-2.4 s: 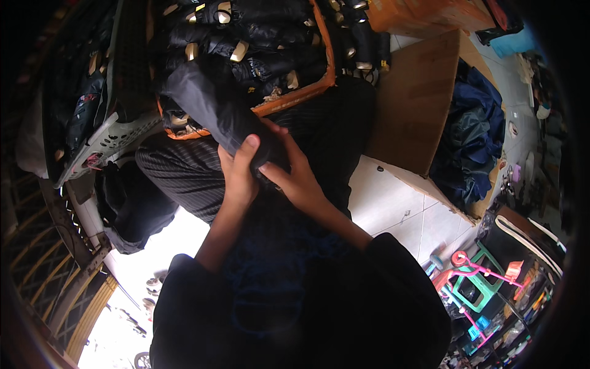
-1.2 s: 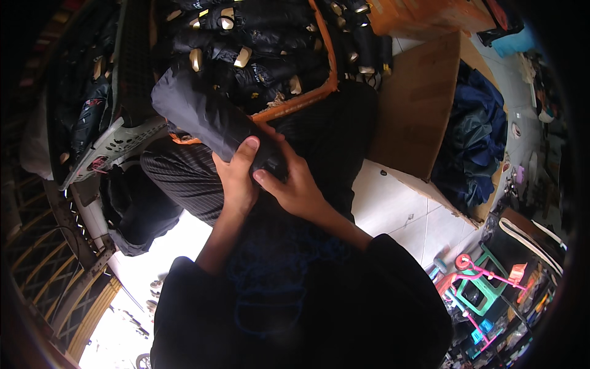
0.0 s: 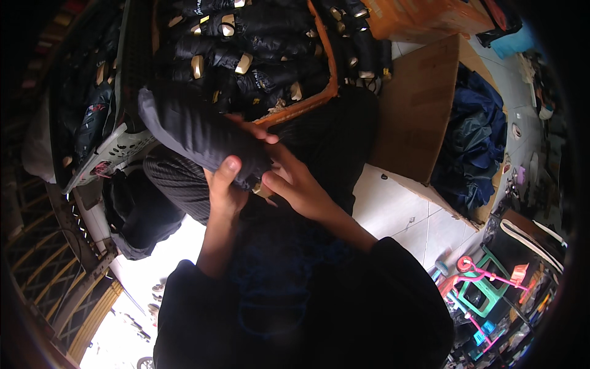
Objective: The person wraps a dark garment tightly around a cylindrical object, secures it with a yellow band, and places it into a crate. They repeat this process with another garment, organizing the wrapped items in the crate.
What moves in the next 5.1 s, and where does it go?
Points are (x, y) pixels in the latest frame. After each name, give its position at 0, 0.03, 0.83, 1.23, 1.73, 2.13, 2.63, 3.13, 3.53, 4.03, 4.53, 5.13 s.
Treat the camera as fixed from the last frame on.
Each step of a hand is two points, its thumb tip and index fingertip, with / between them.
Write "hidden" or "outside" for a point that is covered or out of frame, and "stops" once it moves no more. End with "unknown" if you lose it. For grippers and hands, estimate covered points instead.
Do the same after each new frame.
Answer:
folded umbrella in black sleeve: (205, 137) (203, 136) (227, 148) (220, 138) (338, 65) (348, 44) stops
teal and black folded umbrella: (279, 45) (279, 45) (279, 45) (279, 45) (279, 45) (279, 45) (279, 45) (269, 47) (269, 46) (235, 95) (239, 103) (261, 115)
left hand: (231, 161)/(240, 116) (234, 161)/(239, 115) (270, 173)/(247, 121) (251, 164)/(245, 114) (270, 128)/(262, 104) (256, 143)/(250, 123) (234, 50)/(233, 37) (237, 67)/(243, 36) (244, 78)/(243, 48) (216, 125)/(206, 81) (207, 114)/(218, 103) (220, 119)/(242, 108)
right hand: (261, 173)/(256, 150) (262, 175)/(255, 153) (274, 176)/(268, 164) (273, 171)/(261, 150) (331, 90)/(332, 84) (341, 64)/(356, 57) (339, 92)/(347, 78) (283, 45)/(290, 31) (293, 39)/(304, 30) (266, 93)/(264, 64) (269, 105)/(271, 68) (273, 91)/(279, 73)

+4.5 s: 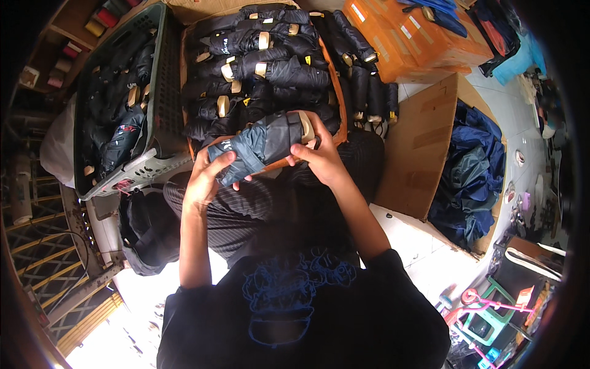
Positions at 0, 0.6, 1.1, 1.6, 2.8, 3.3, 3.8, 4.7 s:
teal and black folded umbrella: (261, 146) (278, 157) (276, 159) (275, 171) (308, 156) (280, 180) (105, 122) hidden
teal fabric sleeve: (469, 173) (469, 173) (469, 173) (469, 173) (469, 173) (469, 173) (474, 165) (505, 196)
left hand: (233, 153)/(241, 143) (242, 158)/(261, 149) (272, 172)/(275, 165) (268, 166)/(261, 143) (312, 175)/(301, 150) (284, 198)/(273, 174) (109, 143)/(91, 122) (283, 128)/(285, 106)
right hand: (287, 149)/(289, 116) (290, 137)/(296, 119) (297, 129)/(291, 137) (294, 136)/(291, 147) (358, 209)/(356, 179) (476, 159)/(482, 157) (493, 150)/(494, 150) (443, 204)/(443, 181)

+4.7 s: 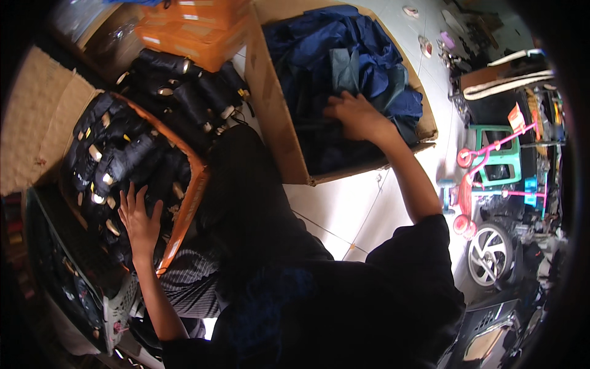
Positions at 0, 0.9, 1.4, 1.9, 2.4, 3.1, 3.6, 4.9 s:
left hand: (156, 203)/(143, 187) (320, 177)/(314, 176) (318, 172)/(308, 171) (315, 172)/(308, 159) (323, 180)/(307, 172) (323, 180)/(307, 176) (324, 179)/(307, 177) (327, 180)/(309, 180)
right hand: (346, 128)/(326, 108) (343, 86)/(326, 66) (331, 129)/(335, 124) (340, 120)/(338, 115) (304, 125)/(304, 117) (290, 114)/(280, 105) (298, 119)/(282, 98) (332, 49)/(333, 46)

